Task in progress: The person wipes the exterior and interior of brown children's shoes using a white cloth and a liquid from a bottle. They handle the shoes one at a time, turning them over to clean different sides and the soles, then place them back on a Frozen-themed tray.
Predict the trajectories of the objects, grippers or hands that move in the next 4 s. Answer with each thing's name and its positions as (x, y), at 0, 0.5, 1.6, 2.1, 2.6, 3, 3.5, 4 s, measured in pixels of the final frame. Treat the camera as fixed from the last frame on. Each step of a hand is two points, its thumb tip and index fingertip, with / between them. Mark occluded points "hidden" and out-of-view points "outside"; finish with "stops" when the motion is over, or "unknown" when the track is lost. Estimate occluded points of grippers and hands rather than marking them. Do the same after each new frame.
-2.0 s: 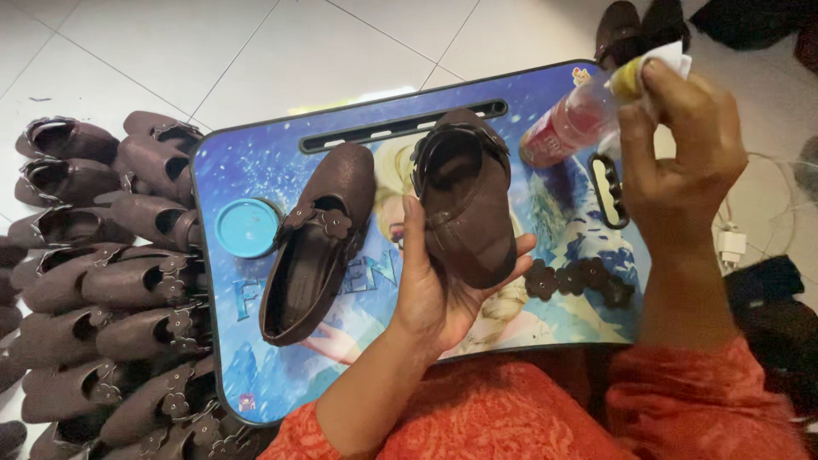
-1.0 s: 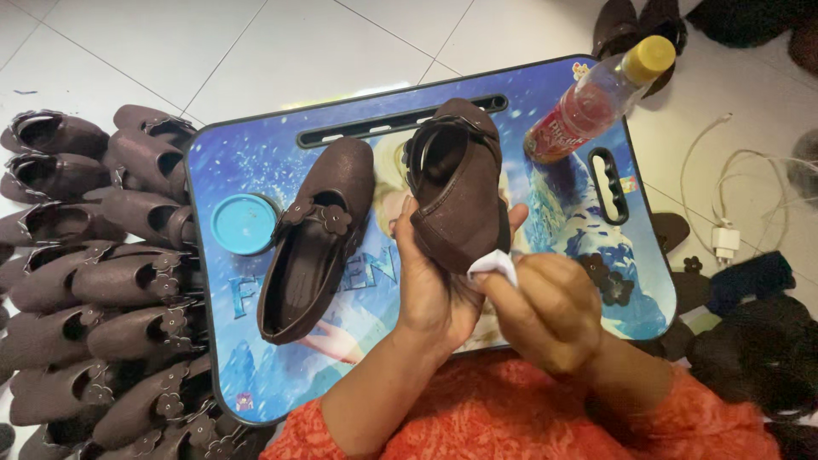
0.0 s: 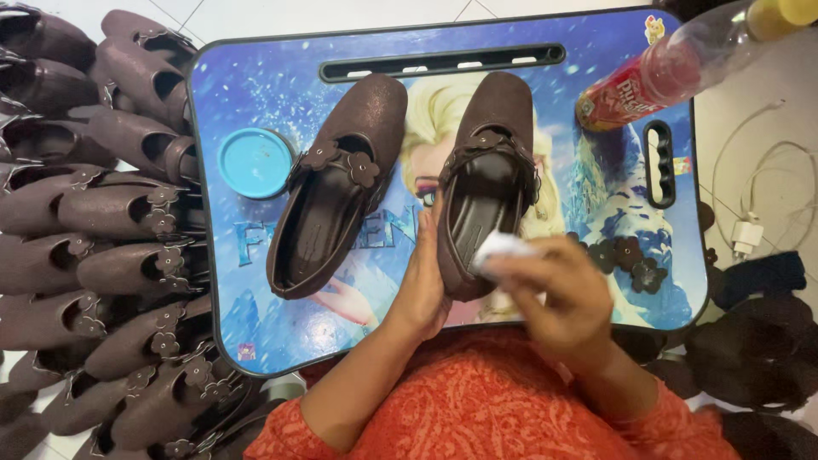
brown shoe with flower strap: (487, 183) (489, 184) (487, 221) (480, 246) (461, 265) (460, 261) (426, 254) (440, 270)
small white cloth: (498, 252) (553, 231) (454, 262) (607, 226) (658, 179) (630, 202) (583, 227) (587, 203)
left hand: (418, 215)/(452, 186) (419, 231)/(434, 196) (404, 249)/(446, 237) (367, 271)/(432, 255) (344, 283)/(425, 274) (342, 283)/(420, 274) (312, 269)/(402, 260) (333, 262)/(423, 260)
right hand: (505, 279)/(498, 263) (532, 256)/(530, 235) (475, 291)/(454, 283) (624, 220)/(618, 202) (615, 191)/(624, 194) (598, 227)/(613, 216) (581, 252)/(584, 243) (582, 209)/(599, 203)

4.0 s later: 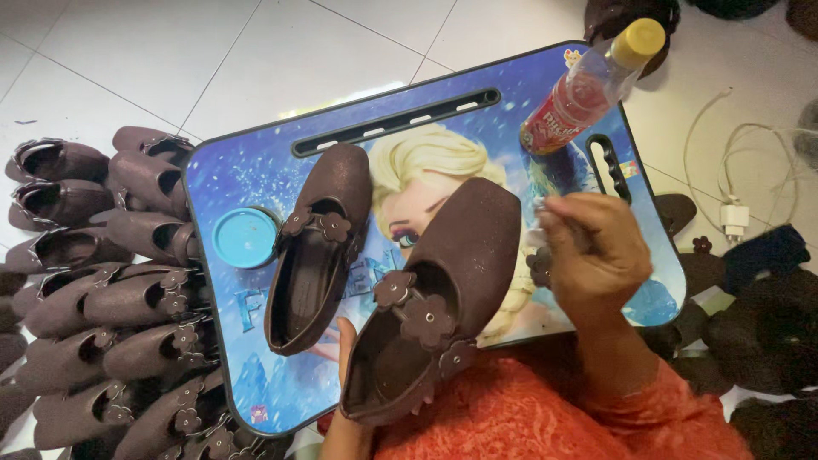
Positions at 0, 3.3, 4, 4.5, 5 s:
small white cloth: (539, 220) (637, 206) (464, 263) (448, 283) (451, 269)
left hand: (331, 314)/(415, 298) (322, 318)/(288, 302) (457, 277)/(446, 244) (427, 268)/(418, 238) (452, 299)/(449, 282)
right hand: (537, 226)/(549, 218) (674, 195)/(638, 145) (472, 283)/(466, 241) (468, 298)/(463, 285) (468, 292)/(471, 264)

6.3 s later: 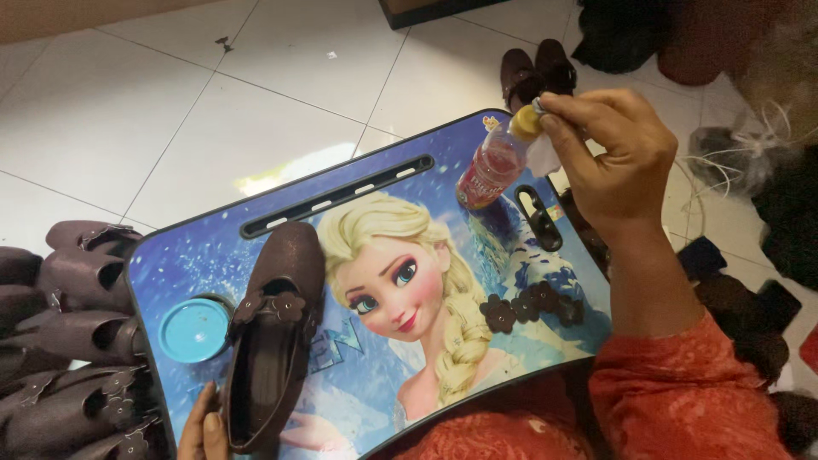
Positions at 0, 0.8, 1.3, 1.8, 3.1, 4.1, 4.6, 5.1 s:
brown shoe with flower strap: (274, 335) (298, 328) (317, 314) (320, 321) (341, 364) (353, 334) (349, 333) (355, 319)
small white cloth: (543, 147) (585, 199) (562, 197) (530, 195) (379, 257) (344, 258) (357, 278) (378, 279)
plastic bottle with red label and yellow cap: (496, 162) (545, 197) (540, 177) (493, 187) (498, 177) stops
left hand: (218, 406)/(207, 377) (234, 342)/(245, 321) (290, 296)/(254, 290) (302, 277)/(298, 239) (276, 291)/(332, 255) (300, 263)/(339, 237) (297, 262)/(332, 234) (308, 242)/(316, 220)
right hand: (547, 120)/(548, 106) (604, 150)/(584, 151) (600, 157)/(599, 145) (550, 185)/(544, 167) (385, 267)/(376, 254) (363, 279)/(344, 274) (350, 294)/(347, 287) (385, 297)/(375, 292)

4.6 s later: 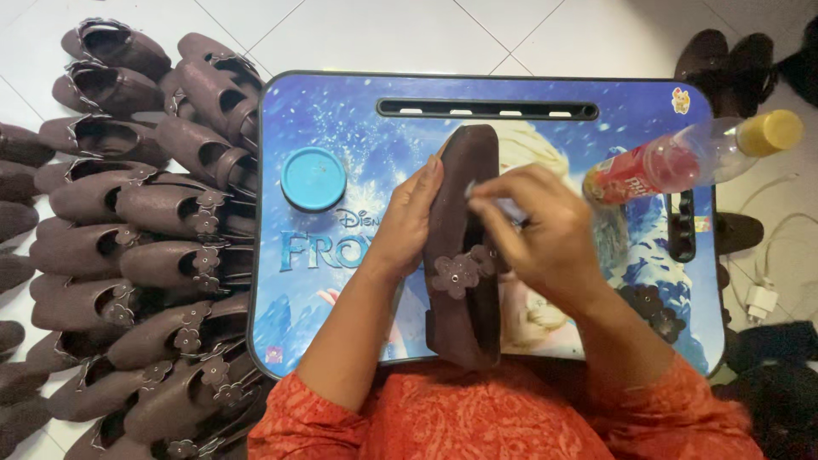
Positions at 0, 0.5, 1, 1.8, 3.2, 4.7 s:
brown shoe with flower strap: (463, 248) (466, 238) (472, 238) (467, 239) (413, 244) (430, 228)
small white cloth: (492, 199) (512, 210) (516, 331) (520, 340) (705, 232) (425, 271)
plastic bottle with red label and yellow cap: (680, 158) (680, 158) (680, 158) (680, 158) (705, 176) (594, 169)
left hand: (430, 160)/(466, 148) (443, 145)/(450, 128) (455, 145)/(450, 127) (446, 151)/(444, 139) (460, 356)/(362, 282) (445, 339)/(378, 268)
right hand: (477, 213)/(479, 204) (509, 230)/(505, 220) (529, 368)/(519, 353) (532, 325)/(531, 307) (789, 204)/(764, 183) (433, 277)/(441, 282)

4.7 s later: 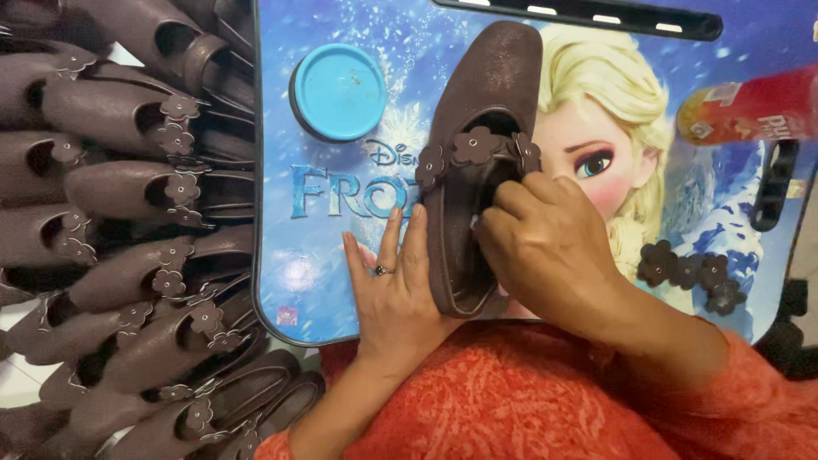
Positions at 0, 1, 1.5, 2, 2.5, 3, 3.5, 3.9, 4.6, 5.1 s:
small white cloth: (477, 224) (488, 228) (494, 262) hidden hidden hidden hidden hidden hidden hidden
left hand: (482, 297)/(414, 214) (487, 298)/(415, 215) (487, 297)/(414, 213) (484, 300)/(416, 217) (485, 299)/(416, 218) (486, 300)/(416, 216) (483, 300)/(416, 219) (481, 295)/(417, 221) (472, 282)/(419, 221) (464, 274)/(425, 223)
right hand: (485, 231)/(498, 239) (492, 233)/(501, 228) (485, 230)/(495, 229) (533, 253)/(514, 196) (508, 290)/(481, 233) (516, 284)/(487, 222) (511, 280)/(491, 216) (512, 273)/(491, 209) (508, 297)/(488, 239) (518, 295)/(486, 240)

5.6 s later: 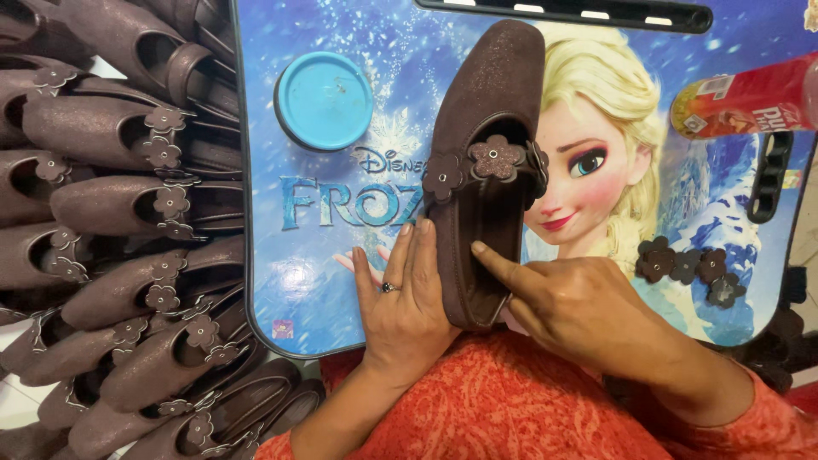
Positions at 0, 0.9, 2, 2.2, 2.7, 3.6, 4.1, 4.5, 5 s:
brown shoe with flower strap: (486, 172) (482, 170) (487, 173) (493, 173) (489, 172) (473, 169) (477, 171) (485, 170) (505, 176)
small white cloth: hidden hidden hidden hidden (536, 341) (509, 221) (506, 276) (515, 241) (527, 195)
left hand: (462, 275)/(419, 227) (472, 278)/(419, 227) (454, 273)/(423, 225) (435, 269)/(430, 225) (458, 275)/(422, 221) (480, 294)/(413, 221) (467, 286)/(415, 225) (441, 274)/(423, 228) (461, 294)/(425, 225)
right hand: (509, 302)/(481, 242) (508, 277)/(490, 213) (513, 230)/(507, 201) (509, 292)/(498, 259) (529, 291)/(497, 275) (507, 237)/(514, 217) (513, 282)/(508, 268) (493, 239)/(493, 227) (556, 243)/(543, 228)

